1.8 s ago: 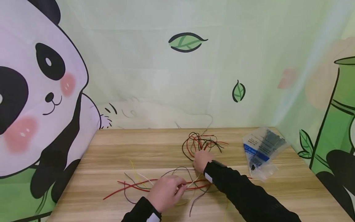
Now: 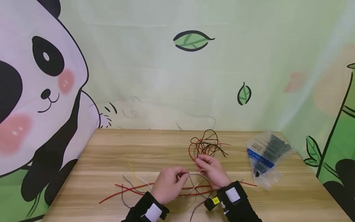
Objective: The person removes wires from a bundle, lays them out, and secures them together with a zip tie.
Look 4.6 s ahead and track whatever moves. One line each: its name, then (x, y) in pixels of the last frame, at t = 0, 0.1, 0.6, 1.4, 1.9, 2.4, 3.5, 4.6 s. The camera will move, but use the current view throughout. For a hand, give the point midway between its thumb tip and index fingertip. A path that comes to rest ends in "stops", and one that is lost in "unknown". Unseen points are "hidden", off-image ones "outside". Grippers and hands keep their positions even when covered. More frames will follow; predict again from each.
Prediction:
black wire: (206, 139) (200, 137) (197, 137) (199, 138) (204, 142) (208, 146) (214, 148) (207, 163)
tangled bundle of red and black wires: (206, 146) (205, 146) (206, 147) (209, 153) stops
left hand: (186, 169) (184, 168) (184, 166) (184, 172) (185, 174) (182, 176) (172, 173) (174, 188)
right hand: (192, 154) (187, 157) (181, 162) (183, 159) (194, 151) (201, 147) (215, 142) (215, 142)

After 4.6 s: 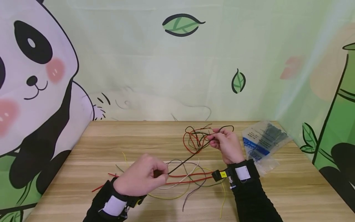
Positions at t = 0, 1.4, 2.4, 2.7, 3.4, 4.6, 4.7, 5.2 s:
black wire: (199, 151) (200, 147) (198, 147) (198, 144) (194, 145) (184, 143) (184, 144) (181, 145)
left hand: (163, 174) (155, 173) (147, 172) (142, 170) (135, 169) (121, 158) (121, 158) (118, 157)
right hand: (209, 131) (215, 127) (225, 124) (228, 123) (227, 126) (235, 125) (235, 124) (232, 123)

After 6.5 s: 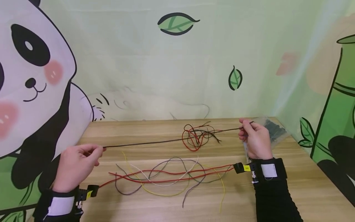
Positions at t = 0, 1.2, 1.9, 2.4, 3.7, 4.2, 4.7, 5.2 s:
black wire: (177, 140) (163, 168) (161, 175) (162, 177) (146, 166) stops
red wire: hidden hidden hidden hidden (187, 144) (188, 144) (191, 124) (191, 113)
tangled bundle of red and black wires: (197, 136) (197, 136) (197, 136) (197, 136) (197, 136) (195, 135) (195, 132) (198, 128)
left hand: (107, 145) (109, 163) (110, 164) (109, 161) (121, 153) (125, 154) (136, 155) (138, 157)
right hand: (234, 120) (215, 154) (212, 157) (211, 152) (198, 139) (194, 138) (194, 124) (192, 109)

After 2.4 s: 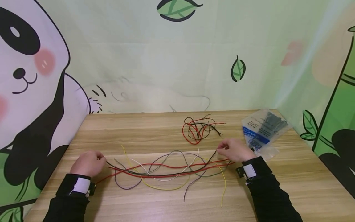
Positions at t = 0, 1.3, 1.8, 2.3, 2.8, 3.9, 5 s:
black wire: (164, 176) (147, 167) stops
red wire: hidden (188, 138) (188, 138) (191, 118) (193, 107) (189, 125) (184, 126)
tangled bundle of red and black wires: (199, 129) (199, 129) (196, 129) (196, 125) (199, 121) (194, 121) (195, 117)
left hand: (108, 156) (120, 148) (124, 149) (135, 150) (137, 152) (183, 153) (180, 156)
right hand: (212, 147) (199, 133) (195, 132) (194, 118) (193, 102) (188, 118) (181, 135)

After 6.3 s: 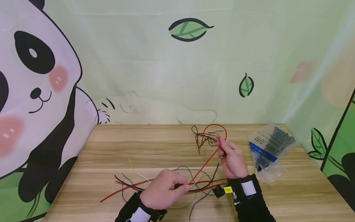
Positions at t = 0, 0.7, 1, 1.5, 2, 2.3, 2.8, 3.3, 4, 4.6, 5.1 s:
red wire: (221, 144) (220, 151) (216, 152) (208, 151) (205, 149) (206, 143) (207, 144) (194, 144) (187, 144) (187, 145) (190, 158)
left hand: (180, 182) (168, 186) (153, 183) (137, 174) (128, 167) (122, 157) (121, 153) (109, 152) (101, 151) (96, 150) (97, 164)
right hand: (214, 136) (228, 133) (230, 133) (233, 132) (235, 132) (241, 132) (248, 134) (247, 132) (255, 135) (269, 136) (273, 145)

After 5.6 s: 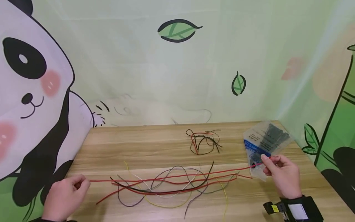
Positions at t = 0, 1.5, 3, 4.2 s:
red wire: (177, 176) (175, 167) (179, 169) (179, 169)
tangled bundle of red and black wires: (203, 141) (203, 141) (203, 141) (178, 147)
left hand: (92, 177) (106, 184) (129, 174) (166, 140)
right hand: (256, 154) (239, 183) (211, 149) (181, 138)

